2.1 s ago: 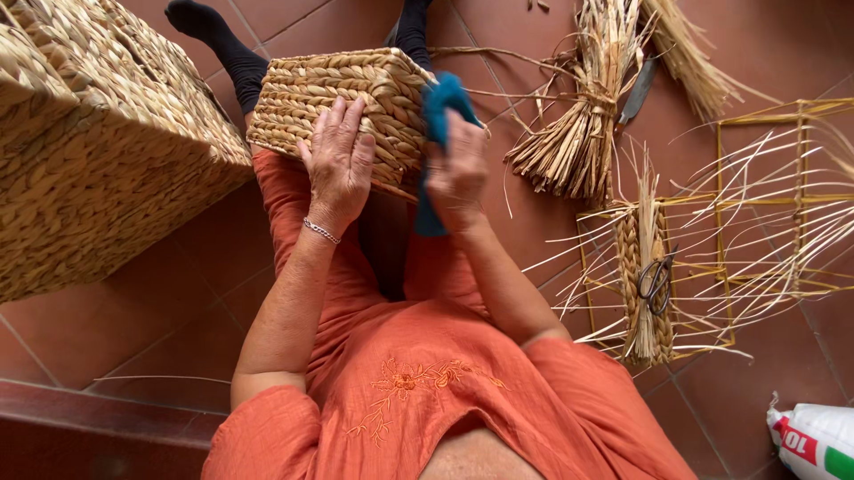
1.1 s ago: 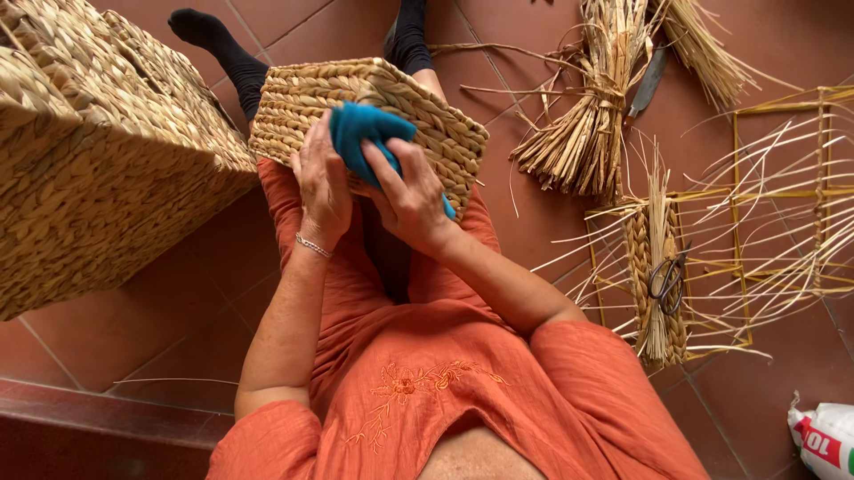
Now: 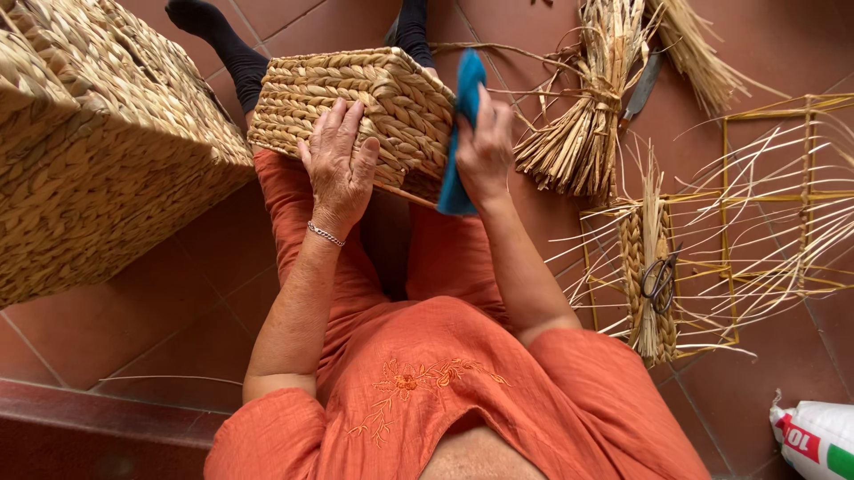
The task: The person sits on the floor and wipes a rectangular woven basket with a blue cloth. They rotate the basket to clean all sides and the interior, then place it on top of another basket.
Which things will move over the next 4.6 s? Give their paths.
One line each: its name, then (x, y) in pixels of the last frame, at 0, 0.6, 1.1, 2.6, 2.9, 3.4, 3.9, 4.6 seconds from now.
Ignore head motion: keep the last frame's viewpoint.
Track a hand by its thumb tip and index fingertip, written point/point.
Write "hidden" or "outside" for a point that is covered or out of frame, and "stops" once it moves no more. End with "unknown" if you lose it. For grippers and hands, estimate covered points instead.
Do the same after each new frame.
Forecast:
blue cloth: (462, 127) (356, 109) (499, 126) (449, 176) (329, 188) (430, 157) (444, 150) (448, 158)
small rectangular woven basket: (360, 120) (367, 126) (366, 125) (350, 176) (358, 161) (351, 168) stops
left hand: (376, 141)/(362, 104) (357, 147)/(348, 112) (382, 161)/(323, 119) (284, 205)/(263, 187) (329, 209)/(288, 181) (333, 212)/(288, 184) (326, 212)/(285, 184) (325, 214)/(282, 186)
right hand: (465, 119)/(484, 89) (370, 150)/(375, 111) (501, 106)/(507, 78) (440, 161)/(451, 137) (354, 213)/(347, 183) (424, 150)/(438, 124) (434, 140)/(447, 114) (438, 137)/(451, 114)

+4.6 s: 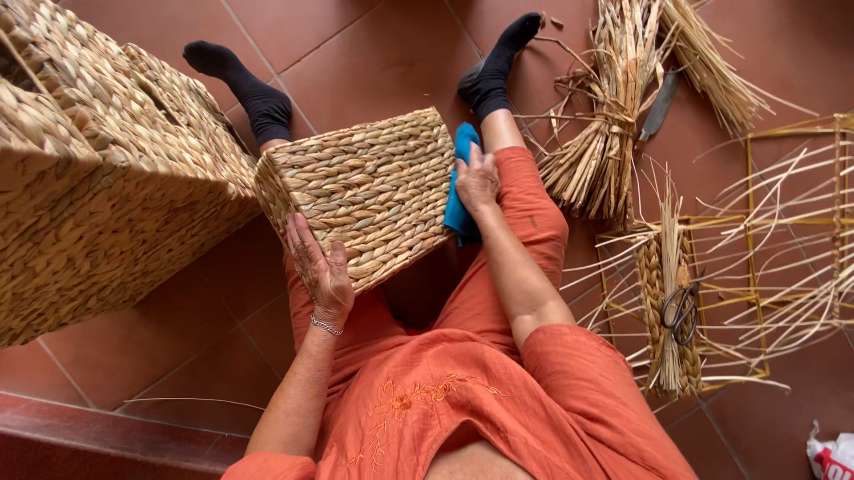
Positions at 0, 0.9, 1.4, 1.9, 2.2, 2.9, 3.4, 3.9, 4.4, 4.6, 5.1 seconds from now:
blue cloth: (460, 180) (408, 212) (459, 190) (402, 151) (458, 196) (403, 210) (456, 174) (384, 205) (469, 166) (463, 175) (469, 179)
small rectangular woven basket: (360, 196) (367, 196) (359, 197) (366, 198) (363, 196) (368, 197) (359, 195) (371, 196) (364, 205) (369, 206) (361, 158)
left hand: (337, 242)/(296, 215) (334, 246)/(296, 219) (337, 242)/(298, 215) (344, 249)/(298, 220) (343, 248)/(298, 218) (326, 250)/(298, 219) (341, 248)/(300, 218) (328, 247)/(297, 220) (252, 190)/(243, 177) (274, 171)/(255, 159) (302, 191)/(285, 150)
right hand: (450, 160)/(463, 137) (410, 220)/(414, 191) (450, 175)/(465, 155) (407, 154)/(403, 133) (456, 176)/(473, 165) (406, 220)/(408, 192) (450, 161)/(464, 135) (395, 225)/(389, 196) (466, 139)/(480, 117) (455, 140)/(460, 133) (472, 142)/(479, 127)

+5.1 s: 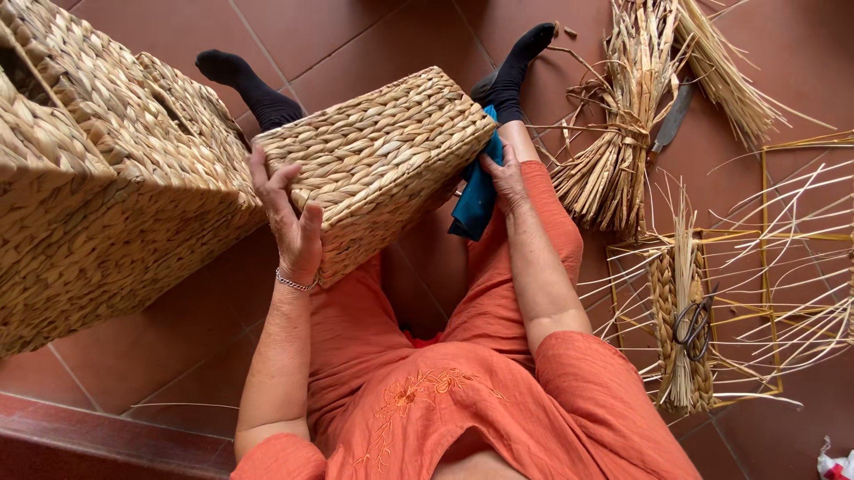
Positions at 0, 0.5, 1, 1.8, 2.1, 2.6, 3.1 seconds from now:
blue cloth: (478, 187) (465, 128) (444, 133) (500, 151) (511, 157) (497, 158) (333, 185)
small rectangular woven basket: (371, 167) (381, 182) (385, 177) (392, 171) (393, 172) (387, 171) (400, 163)
left hand: (314, 203)/(297, 161) (363, 231)/(312, 173) (361, 224)/(310, 173) (351, 222)/(303, 167) (344, 222)/(301, 170) (339, 221)/(297, 171) (345, 225)/(292, 180)
right hand: (481, 150)/(489, 134) (470, 138)/(488, 100) (449, 151)/(450, 117) (506, 119)/(518, 104) (525, 135)/(528, 133) (499, 149)/(519, 125) (384, 206)/(373, 184)

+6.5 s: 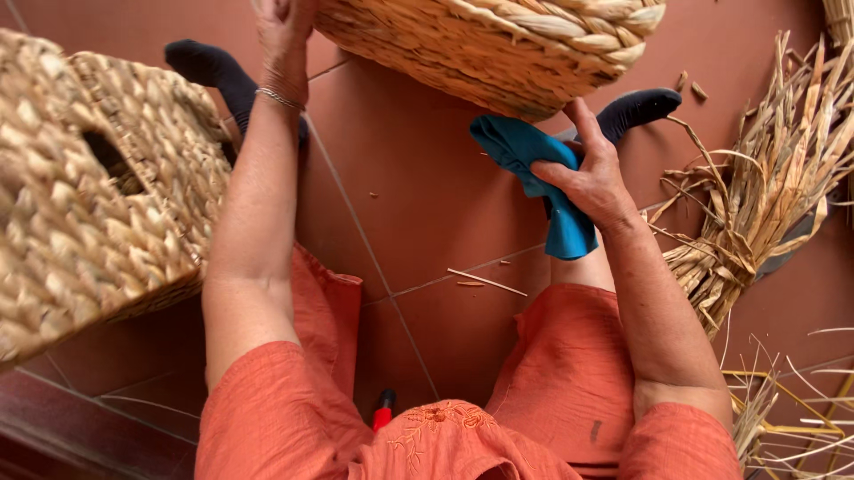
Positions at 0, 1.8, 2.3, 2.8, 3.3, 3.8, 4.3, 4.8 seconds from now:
blue cloth: (536, 171) hidden (693, 109) (825, 292) (644, 211) (582, 228) (436, 246) (301, 294)
small rectangular woven basket: (487, 47) (365, 304) (365, 304) (365, 304) (365, 304) hidden hidden hidden
large rectangular woven basket: hidden hidden (514, 49) (489, 252) (430, 212) (443, 225) (483, 199) (483, 201)

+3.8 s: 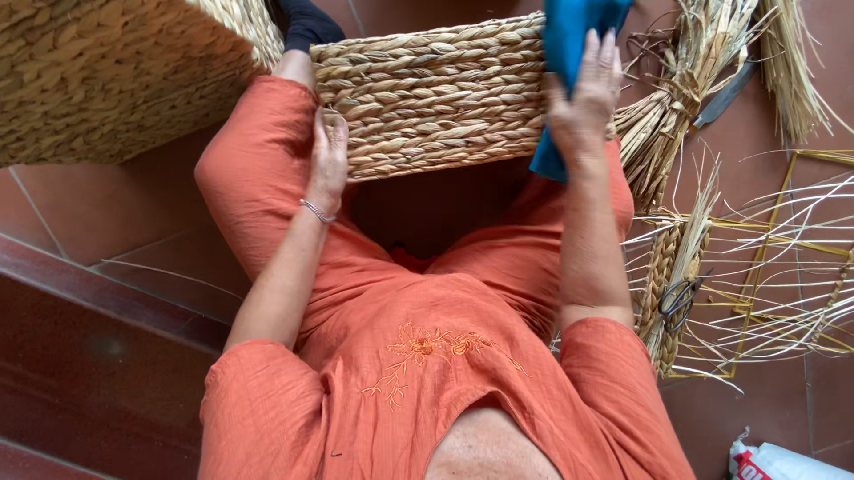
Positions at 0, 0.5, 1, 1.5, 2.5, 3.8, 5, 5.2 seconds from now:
blue cloth: (571, 67) (451, 83) (328, 126) (503, 77) (561, 108) (321, 126) (492, 39) (287, 110)
large rectangular woven basket: (447, 100) (472, 100) (473, 104) (467, 108) (444, 122) (439, 98) (402, 77) (405, 67)
left hand: (337, 117)/(319, 105) (333, 132)/(337, 119) (326, 138)/(340, 126) (319, 135)/(326, 125) (444, 132)/(451, 111) (295, 139)/(291, 116) (260, 124)/(270, 114) (265, 121)/(254, 104)
right hand: (564, 73)/(603, 32) (481, 121)/(464, 85) (367, 158)/(350, 128) (505, 109)/(511, 71) (544, 119)/(585, 84) (357, 150)/(348, 124) (478, 81)/(489, 61) (295, 122)/(292, 111)

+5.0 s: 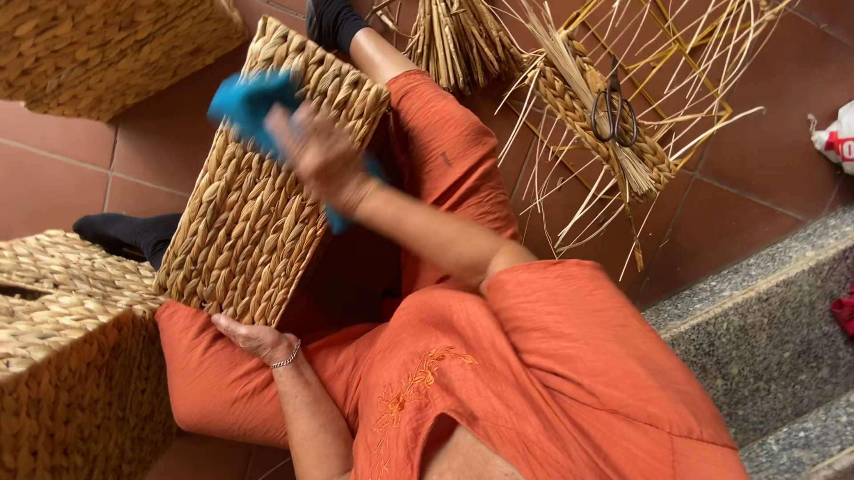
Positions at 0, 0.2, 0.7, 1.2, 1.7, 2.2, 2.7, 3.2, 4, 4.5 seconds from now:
blue cloth: (260, 113) (203, 317) (254, 99) (266, 124) (197, 292) (193, 237) (345, 111) (262, 199) (244, 269) (255, 251)
large rectangular woven basket: (267, 180) (263, 170) (253, 179) (252, 187) (239, 176) (247, 174) (288, 190) (328, 152) (291, 137) (295, 127)
left hand: (219, 322)/(221, 303) (221, 313)/(207, 308) (197, 329)/(197, 308) (196, 335)/(190, 319) (185, 340)/(188, 307) (190, 336)/(195, 303) (253, 318)/(249, 306) (275, 294)/(272, 270) (241, 279)/(243, 254) (245, 273)/(242, 254)
right hand: (291, 146)/(277, 129) (218, 316)/(205, 313) (280, 133)/(274, 118) (294, 151)/(277, 130) (223, 295)/(203, 285) (228, 243)/(213, 226) (338, 98)/(321, 67) (323, 180)/(282, 176) (293, 254)/(246, 257) (301, 227)/(259, 230)

